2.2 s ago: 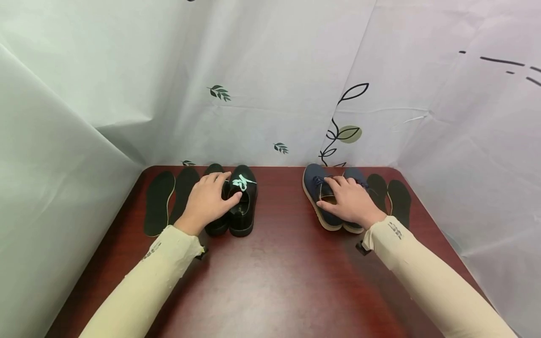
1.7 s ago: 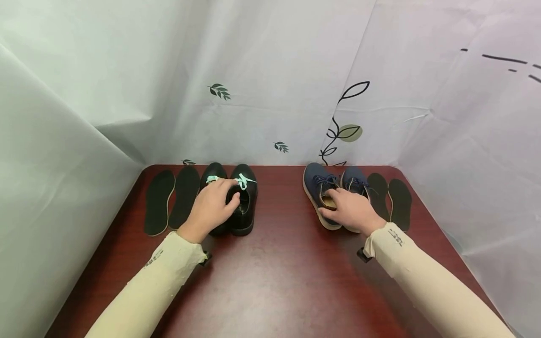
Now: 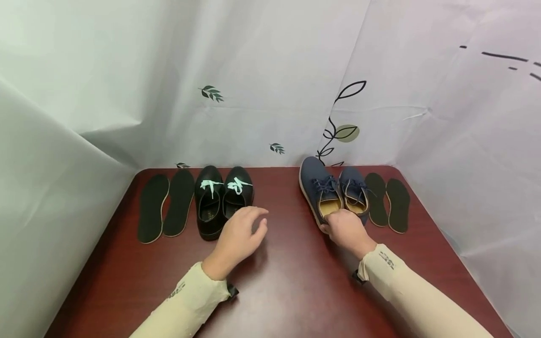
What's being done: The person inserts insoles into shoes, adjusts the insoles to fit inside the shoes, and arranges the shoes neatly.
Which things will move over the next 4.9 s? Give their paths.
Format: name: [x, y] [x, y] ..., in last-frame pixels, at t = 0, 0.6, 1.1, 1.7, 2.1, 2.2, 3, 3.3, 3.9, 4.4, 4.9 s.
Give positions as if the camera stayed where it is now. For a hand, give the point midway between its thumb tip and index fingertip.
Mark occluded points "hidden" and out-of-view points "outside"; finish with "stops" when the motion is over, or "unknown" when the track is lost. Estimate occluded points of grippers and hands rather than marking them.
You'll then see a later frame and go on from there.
navy blue lace-up shoe: [320, 191] [318, 192] [312, 191] [292, 202] [289, 216] [288, 218] [282, 235] [282, 239] stops
left hand: [262, 217] [275, 221] [274, 211] [275, 208] [273, 221] [272, 224] [265, 238] [266, 240] [275, 230] stops
right hand: [325, 231] [326, 232] [322, 231] [303, 248] [292, 265] [290, 267] [292, 280] [291, 281] [286, 279] stops

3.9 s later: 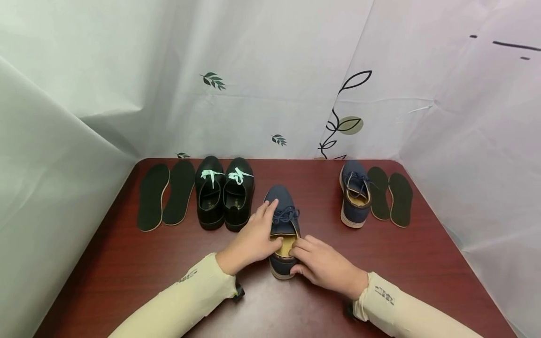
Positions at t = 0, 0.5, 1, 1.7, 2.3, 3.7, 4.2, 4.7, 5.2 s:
right hand: [285, 269] [286, 269] [286, 269] [287, 269] [286, 269] [339, 205] [381, 186] [395, 199] [398, 210]

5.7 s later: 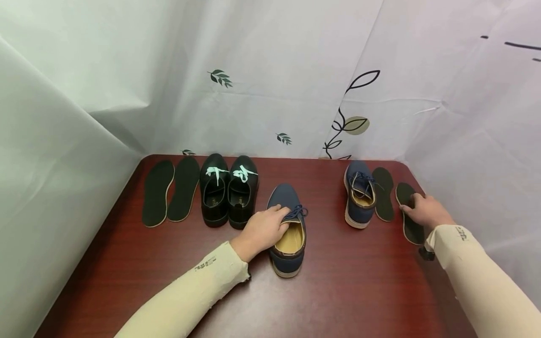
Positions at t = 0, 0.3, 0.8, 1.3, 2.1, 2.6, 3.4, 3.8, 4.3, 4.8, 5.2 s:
dark insole: [410, 214] [413, 218] [414, 221] [414, 222] [416, 222] [421, 217] [389, 206] [357, 226] [336, 258] [327, 275] [326, 275]
right hand: [407, 206] [406, 206] [406, 211] [405, 211] [412, 218] [419, 209] [387, 201] [351, 217] [325, 248] [316, 261] [313, 260]

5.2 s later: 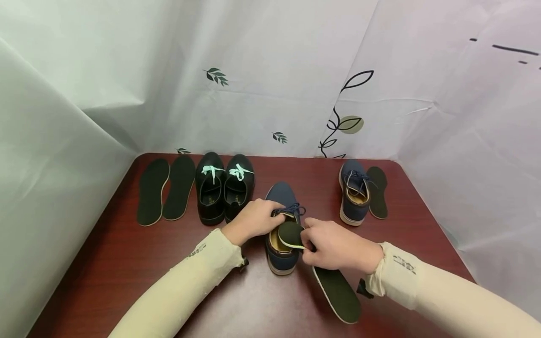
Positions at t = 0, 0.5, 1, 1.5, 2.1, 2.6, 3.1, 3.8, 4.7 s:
dark insole: [323, 270] [306, 263] [301, 257] [301, 255] [299, 250] [297, 250] [295, 248] [293, 241] [286, 234]
right hand: [309, 256] [296, 247] [283, 252] [296, 257] [293, 250] [290, 246] [288, 241] [294, 260] [288, 245]

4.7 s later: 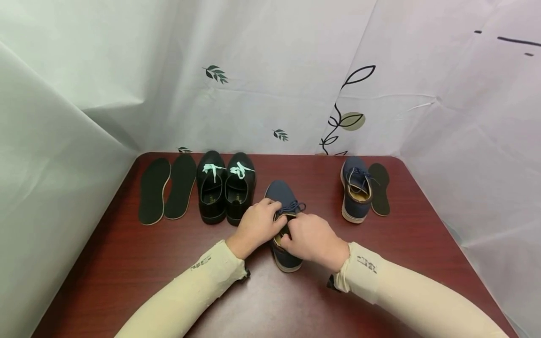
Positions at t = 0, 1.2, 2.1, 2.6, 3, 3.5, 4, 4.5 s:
right hand: [290, 243] [286, 248] [288, 252] [283, 241] [282, 246] [283, 261] [279, 254] [280, 255]

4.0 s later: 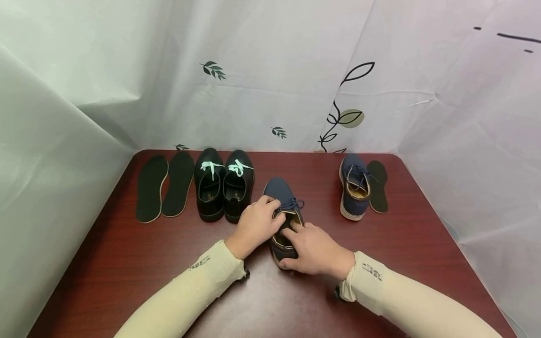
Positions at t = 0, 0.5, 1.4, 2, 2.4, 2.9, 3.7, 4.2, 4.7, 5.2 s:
navy blue lace-up shoe: [284, 223] [285, 222] [285, 223] [285, 220] [288, 209] [297, 189] [315, 173] [318, 177] [324, 178] [328, 183]
dark insole: [285, 234] [285, 233] [287, 230] [287, 235] [294, 228] [304, 209] [320, 190] [323, 189] [328, 187] [330, 184]
left hand: [279, 210] [280, 212] [279, 207] [274, 205] [264, 194] [274, 176] [292, 174] [294, 184] [303, 205] [299, 208]
right hand: [277, 252] [279, 253] [280, 267] [281, 270] [292, 261] [304, 239] [318, 219] [321, 218] [324, 214] [327, 207]

